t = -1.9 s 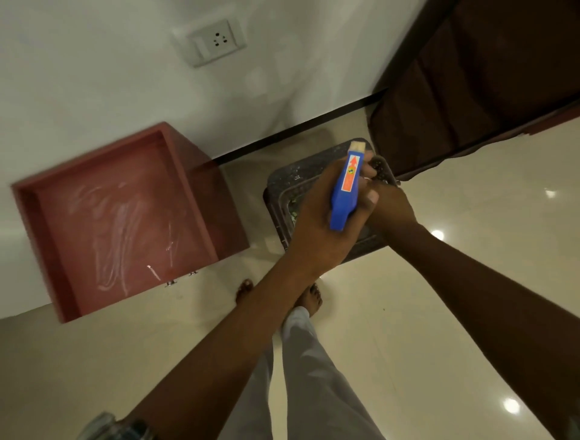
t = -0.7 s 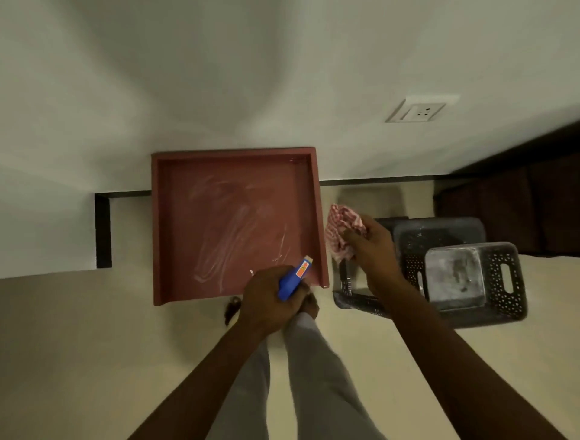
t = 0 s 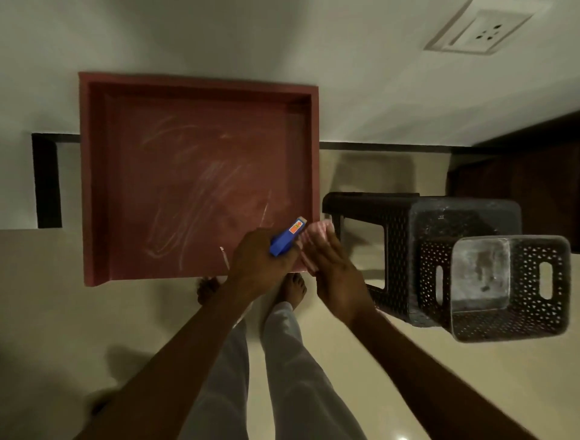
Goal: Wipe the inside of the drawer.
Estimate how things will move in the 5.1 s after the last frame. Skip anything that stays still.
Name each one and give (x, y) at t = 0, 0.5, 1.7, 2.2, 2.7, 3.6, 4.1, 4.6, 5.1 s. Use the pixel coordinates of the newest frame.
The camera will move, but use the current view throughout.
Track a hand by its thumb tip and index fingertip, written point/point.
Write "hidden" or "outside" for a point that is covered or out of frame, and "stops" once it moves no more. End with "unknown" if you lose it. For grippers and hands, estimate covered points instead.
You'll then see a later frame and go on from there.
spray bottle with blue trigger head: (284, 241) (277, 242) (256, 204) (266, 189) (254, 174) (221, 156) (184, 150) (148, 147) (108, 153)
red and white checkered rag: (314, 239) (311, 159) (314, 217) (309, 127) (310, 162) (296, 95) (230, 89) (212, 92) (213, 93)
left hand: (301, 239)/(287, 253) (295, 240)/(281, 252) (275, 200)/(261, 219) (285, 187)/(272, 201) (272, 172)/(260, 189) (236, 153)/(224, 171) (202, 148)/(189, 167) (168, 141)/(159, 162) (125, 147)/(124, 166)
right hand: (322, 270)/(307, 238) (317, 184)/(302, 155) (303, 262)/(297, 237) (313, 157)/(300, 141) (308, 197)/(296, 167) (295, 107)/(288, 88) (231, 107)/(220, 87) (217, 105)/(211, 87) (220, 104)/(211, 73)

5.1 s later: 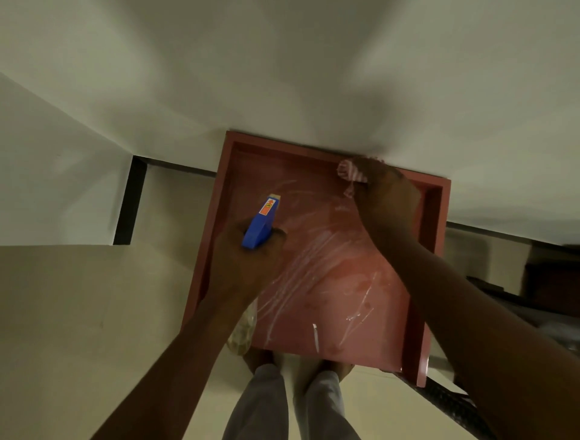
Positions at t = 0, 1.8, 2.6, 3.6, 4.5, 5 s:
spray bottle with blue trigger head: (259, 228) (186, 280) (171, 346) (167, 373) (175, 358) (186, 310)
red and white checkered rag: (354, 173) (221, 172) (203, 256) hidden (214, 319) (221, 265)
left hand: (280, 227)/(268, 242) (213, 273)/(199, 294) (193, 339)/(187, 354) (194, 364)/(191, 378) (203, 351)/(199, 360) (214, 305)/(206, 316)
right hand: (359, 186)/(358, 155) (229, 180)/(226, 179) (204, 255)/(198, 241) (199, 358)/(187, 348) (210, 320)/(206, 319) (218, 271)/(214, 262)

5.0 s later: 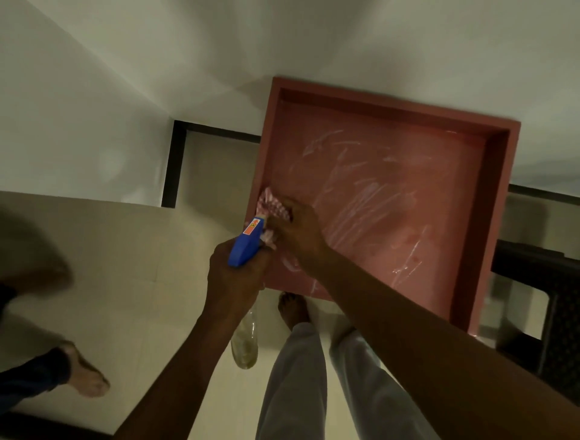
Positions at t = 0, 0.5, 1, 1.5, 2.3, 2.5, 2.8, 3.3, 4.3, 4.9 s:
spray bottle with blue trigger head: (245, 247) (251, 223) (272, 202) (275, 206) (289, 173) (284, 173) (288, 175) (324, 178) (354, 194) (362, 216)
red and white checkered rag: (271, 212) (285, 121) (274, 174) (294, 112) (374, 129) (310, 120) (359, 137) (397, 137) (394, 171) (457, 154)
left hand: (270, 243)/(262, 254) (277, 222)/(267, 234) (294, 204)/(284, 214) (297, 211)/(286, 217) (311, 176)/(303, 189) (307, 173)/(300, 183) (312, 179)/(300, 194) (350, 180)/(332, 200) (378, 195)/(356, 213) (381, 222)/(357, 236)
right hand: (268, 218)/(264, 209) (289, 123)/(287, 115) (279, 179)/(273, 173) (299, 124)/(294, 119) (354, 146)/(358, 121) (284, 147)/(283, 114) (357, 165)/(346, 134) (378, 159)/(382, 126) (380, 195)/(376, 163) (444, 170)/(444, 143)

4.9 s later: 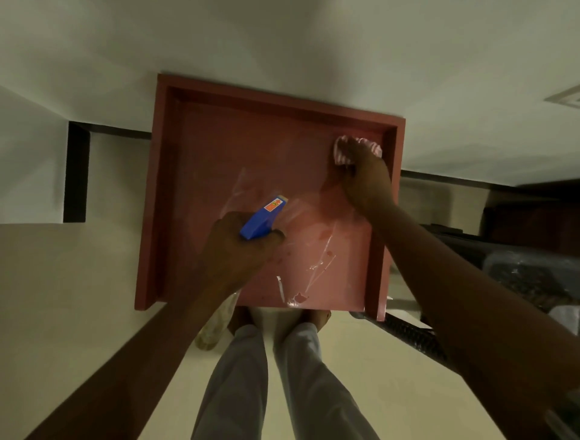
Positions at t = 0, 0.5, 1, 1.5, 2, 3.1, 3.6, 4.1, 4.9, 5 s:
spray bottle with blue trigger head: (260, 222) (293, 251) (295, 275) (279, 316) (231, 343) (180, 318) (185, 303) (182, 296) (173, 305) (174, 304)
red and white checkered rag: (357, 151) (350, 276) (337, 224) (338, 286) (336, 291) (239, 282) (332, 226) (244, 272) (243, 273) (267, 237)
left hand: (280, 227)/(256, 244) (306, 257)/(293, 270) (310, 281)/(293, 295) (300, 319)/(282, 334) (254, 342)/(241, 357) (205, 316)/(196, 333) (208, 301)/(197, 314) (205, 293)/(198, 306) (196, 301)/(184, 319) (196, 301)/(183, 317)
right hand: (347, 166)/(346, 140) (334, 297)/(344, 268) (326, 247)/(324, 216) (323, 315)/(329, 276) (337, 324)/(325, 285) (225, 315)/(213, 280) (319, 240)/(327, 209) (261, 292)/(230, 276) (262, 296)/(228, 281) (275, 261)/(255, 236)

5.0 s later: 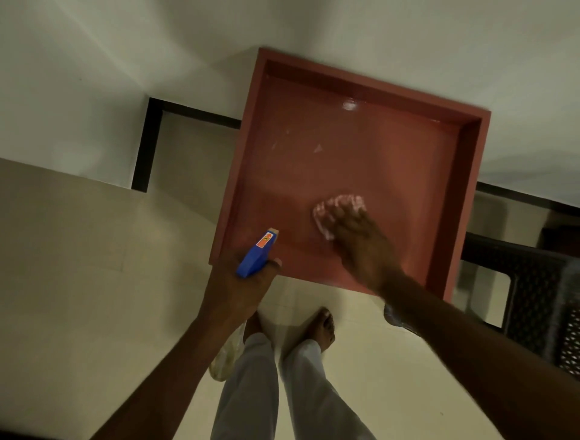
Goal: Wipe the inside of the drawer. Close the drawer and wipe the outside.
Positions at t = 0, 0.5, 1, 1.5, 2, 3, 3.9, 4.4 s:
spray bottle with blue trigger head: (256, 257) (248, 270) (249, 275) (235, 287) (249, 298) (254, 377) (290, 399) (307, 371)
red and white checkered rag: (338, 212) (273, 180) (328, 178) (269, 197) (305, 270) (292, 265) (327, 273) (394, 284)
left hand: (276, 257)/(262, 271) (270, 268)/(258, 281) (269, 273)/(258, 287) (256, 286)/(247, 300) (271, 297)/(262, 311) (278, 368)/(267, 385) (309, 393)/(298, 405) (324, 370)/(312, 380)
right hand: (342, 238)/(326, 210) (266, 212)/(249, 179) (332, 207)/(316, 175) (259, 231)/(244, 193) (316, 308)/(283, 286) (312, 293)/(294, 283) (334, 297)/(316, 287) (424, 304)/(400, 298)

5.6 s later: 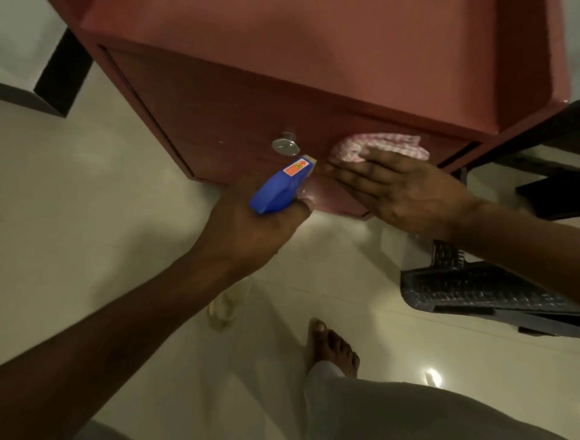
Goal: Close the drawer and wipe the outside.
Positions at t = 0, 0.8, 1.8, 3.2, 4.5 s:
spray bottle with blue trigger head: (279, 191) (280, 200) (181, 177) (100, 165) (125, 186)
red and white checkered rag: (379, 149) (417, 176) (321, 107) (214, 117) (148, 64)
left hand: (306, 196)/(287, 209) (316, 214)/(296, 229) (211, 183)/(204, 200) (129, 169)/(124, 190) (150, 193)/(145, 207)
right hand: (370, 184)/(344, 163) (423, 204)/(385, 187) (332, 156)/(290, 124) (238, 147)/(186, 132) (173, 120)/(131, 89)

